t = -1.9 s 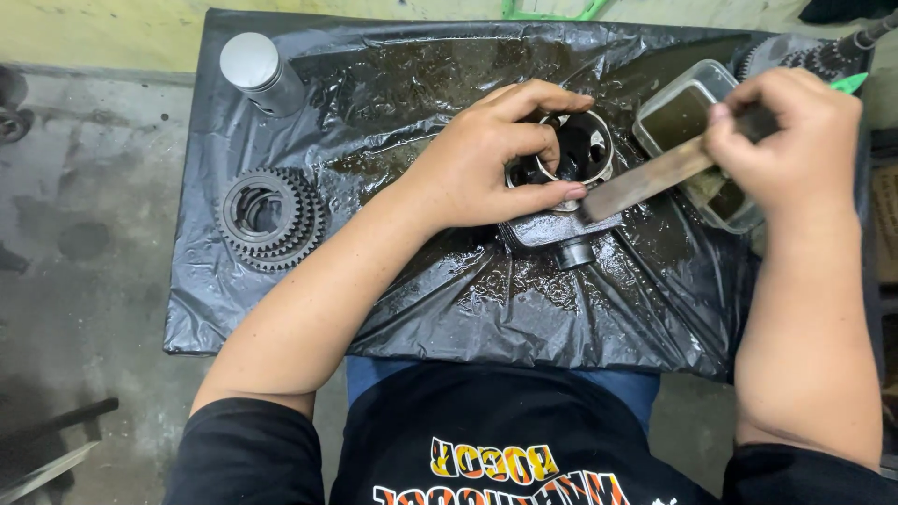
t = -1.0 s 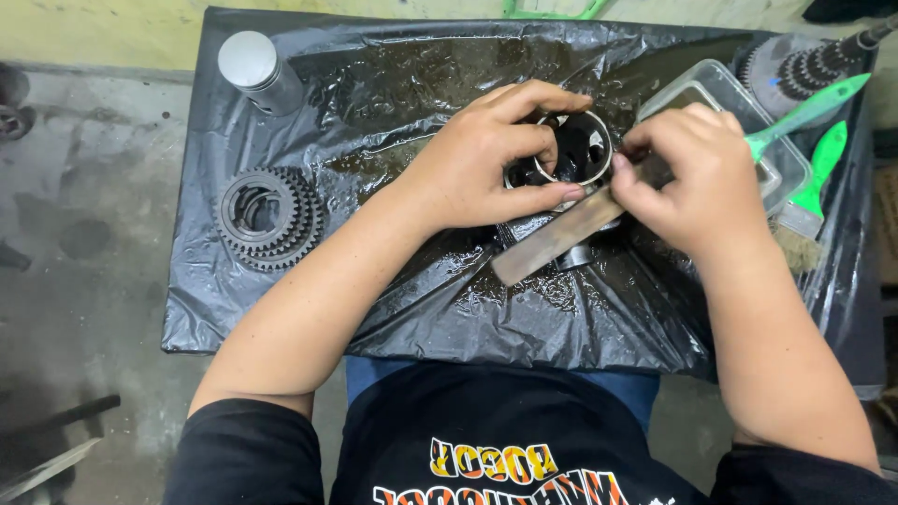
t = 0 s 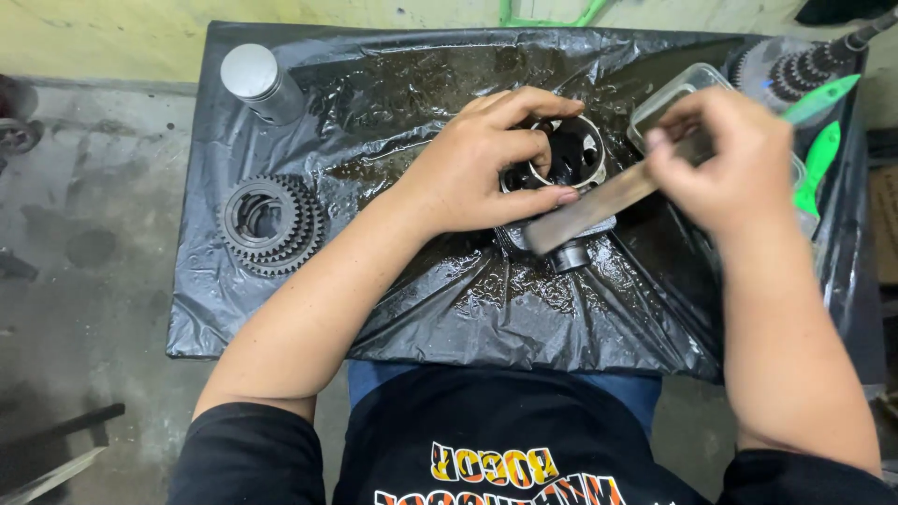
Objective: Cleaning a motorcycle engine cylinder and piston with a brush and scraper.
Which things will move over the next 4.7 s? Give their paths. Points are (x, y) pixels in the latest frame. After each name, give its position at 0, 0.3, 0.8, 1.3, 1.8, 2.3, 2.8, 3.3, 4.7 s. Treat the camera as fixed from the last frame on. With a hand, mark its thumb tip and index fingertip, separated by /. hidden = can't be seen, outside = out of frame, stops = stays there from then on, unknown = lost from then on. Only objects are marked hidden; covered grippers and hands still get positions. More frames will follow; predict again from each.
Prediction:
wooden-handled wire brush: (626, 189) (644, 179) (616, 199) (606, 207) (594, 212) (597, 217) (609, 206) (597, 211) (646, 177)
left hand: (570, 195)/(538, 180) (571, 195)/(537, 181) (570, 197)/(539, 180) (570, 197)/(539, 181) (570, 195)/(539, 179) (572, 194)/(540, 179) (574, 197)/(538, 180) (572, 194)/(537, 180) (560, 174)/(547, 170)
right hand: (661, 139)/(666, 129) (679, 126)/(689, 118) (643, 143)/(654, 138) (629, 154)/(641, 150) (618, 159)/(635, 157) (622, 161)/(633, 162) (637, 150)/(644, 138) (631, 159)/(640, 148) (691, 124)/(711, 93)

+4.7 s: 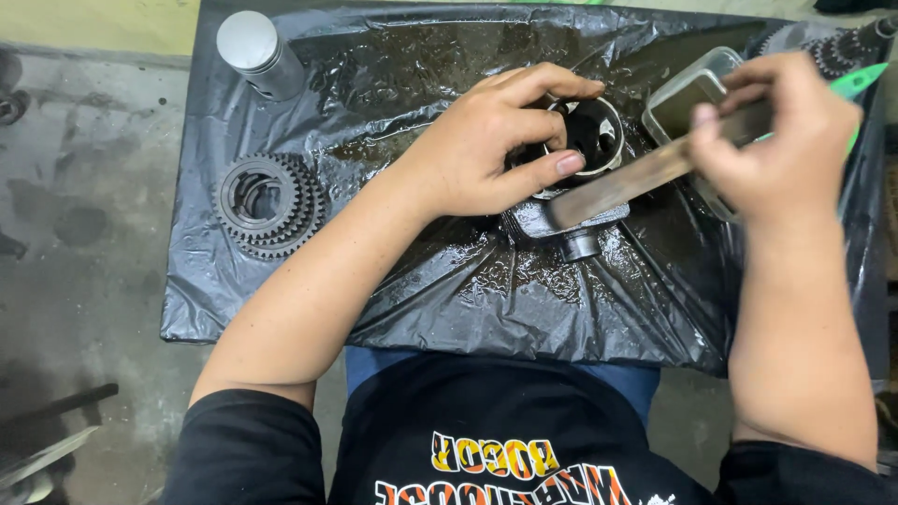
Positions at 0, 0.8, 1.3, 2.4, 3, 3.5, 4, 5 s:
wooden-handled wire brush: (659, 167) (641, 177) (677, 163) (768, 120) (781, 126) (791, 132) (664, 178) (606, 200)
left hand: (578, 161)/(562, 156) (580, 181)/(548, 166) (580, 177)/(552, 165) (584, 177)/(556, 162) (586, 174)/(557, 165) (580, 160)/(564, 157) stops
right hand: (710, 113)/(734, 81) (683, 129)/(691, 116) (723, 113)/(731, 106) (838, 80)/(871, 69) unknown

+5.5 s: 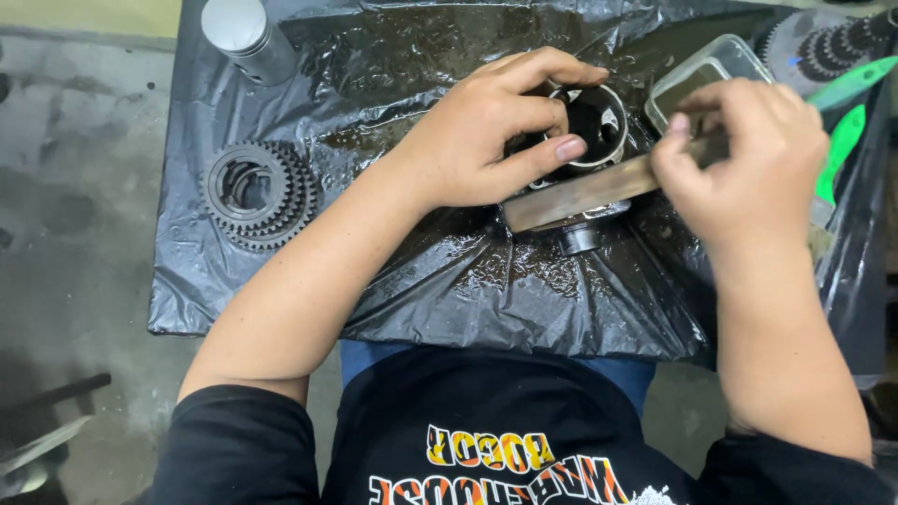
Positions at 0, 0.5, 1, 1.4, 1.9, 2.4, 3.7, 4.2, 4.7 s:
wooden-handled wire brush: (622, 181) (632, 191) (633, 195) (675, 176) (690, 173) (707, 165) (598, 198) (639, 185) (666, 175)
right hand: (688, 133)/(691, 110) (682, 139)/(689, 129) (690, 148)/(695, 133) (731, 132)/(736, 104) (758, 135)/(751, 106) (769, 124)/(760, 94) (661, 147)/(657, 137) (703, 134)/(694, 120) (718, 129)/(712, 105)

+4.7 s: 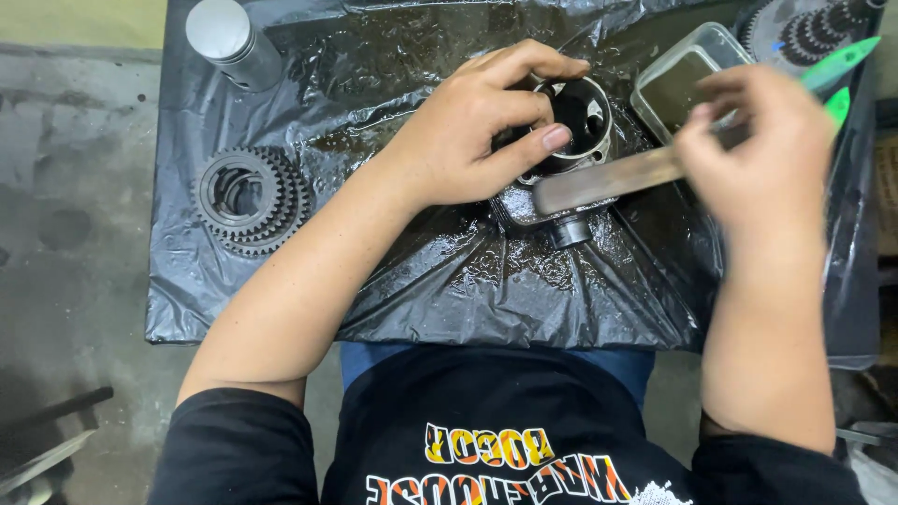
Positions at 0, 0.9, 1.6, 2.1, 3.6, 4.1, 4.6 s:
wooden-handled wire brush: (654, 167) (655, 168) (688, 162) (678, 170) (679, 165) (644, 174) (638, 170)
right hand: (703, 120)/(697, 96) (710, 117)/(705, 84) (743, 112)/(736, 84) (746, 120)/(739, 91) (726, 109)/(724, 107) (698, 112)/(700, 109) (688, 108)/(691, 111)

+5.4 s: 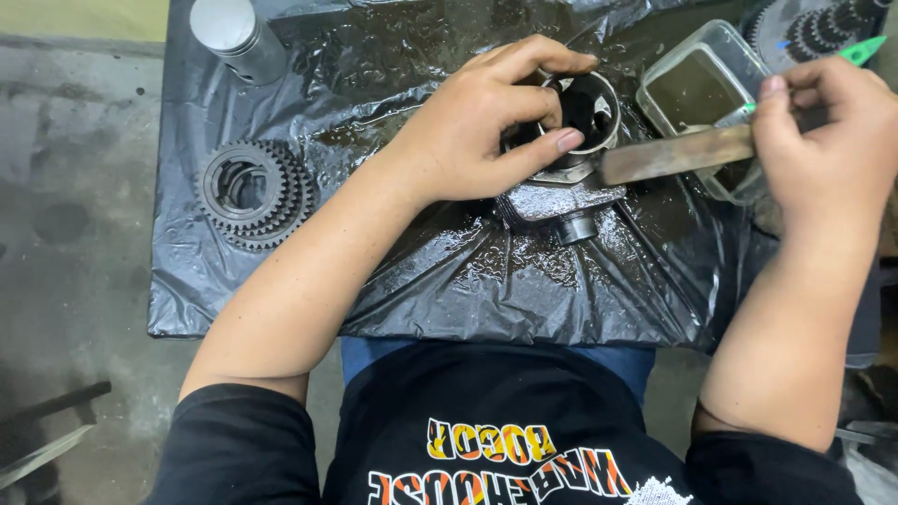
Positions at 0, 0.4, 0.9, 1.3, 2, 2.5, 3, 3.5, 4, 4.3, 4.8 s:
wooden-handled wire brush: (720, 146) (696, 155) (709, 152) (624, 127) (714, 97) (649, 92) (623, 83) (565, 89) (549, 76) (550, 69) (538, 63)
green-handled paintbrush: (775, 98) (775, 98) (775, 98) (775, 98) (775, 98) (775, 98) (775, 98) (796, 86) (809, 61) (862, 38) (831, 25)
left hand: (577, 137)/(547, 140) (572, 127)/(553, 135) (624, 187)/(653, 125) (608, 156)/(613, 90) (600, 127)/(626, 94) (612, 193)/(603, 87) (587, 173)/(583, 93) (569, 170)/(563, 99) (562, 172)/(557, 97) stops
right hand: (774, 88)/(776, 99) (759, 91)/(758, 103) (752, 89)/(776, 85) (637, 88)/(696, 59) (827, 12)/outside (739, 101)/(744, 46) outside (833, 28)/(863, 28) (764, 47)/(775, 50) outside/(842, 19) outside/(819, 19)

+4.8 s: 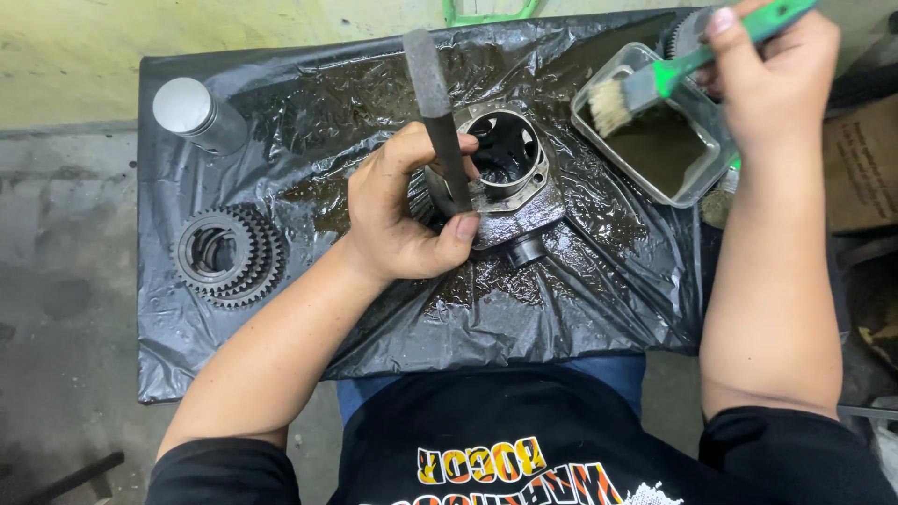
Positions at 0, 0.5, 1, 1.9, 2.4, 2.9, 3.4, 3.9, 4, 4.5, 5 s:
wooden-handled wire brush: (441, 126) (438, 124) (443, 122) (443, 121) (445, 118) (446, 113) stops
green-handled paintbrush: (690, 62) (662, 68) (648, 71) (698, 45) (694, 48) (692, 57) (692, 55) (665, 75) (662, 78) (652, 92) (641, 92)
right hand: (718, 8)/(723, 35) (681, 17)/(689, 44) (671, 20)/(684, 37) outside/(755, 19) (748, 6)/(755, 27) (727, 21)/(734, 38) (724, 25)/(737, 46) (717, 34)/(710, 48) (717, 40)/(709, 52) (683, 74)/(677, 77) (677, 66)/(668, 68)

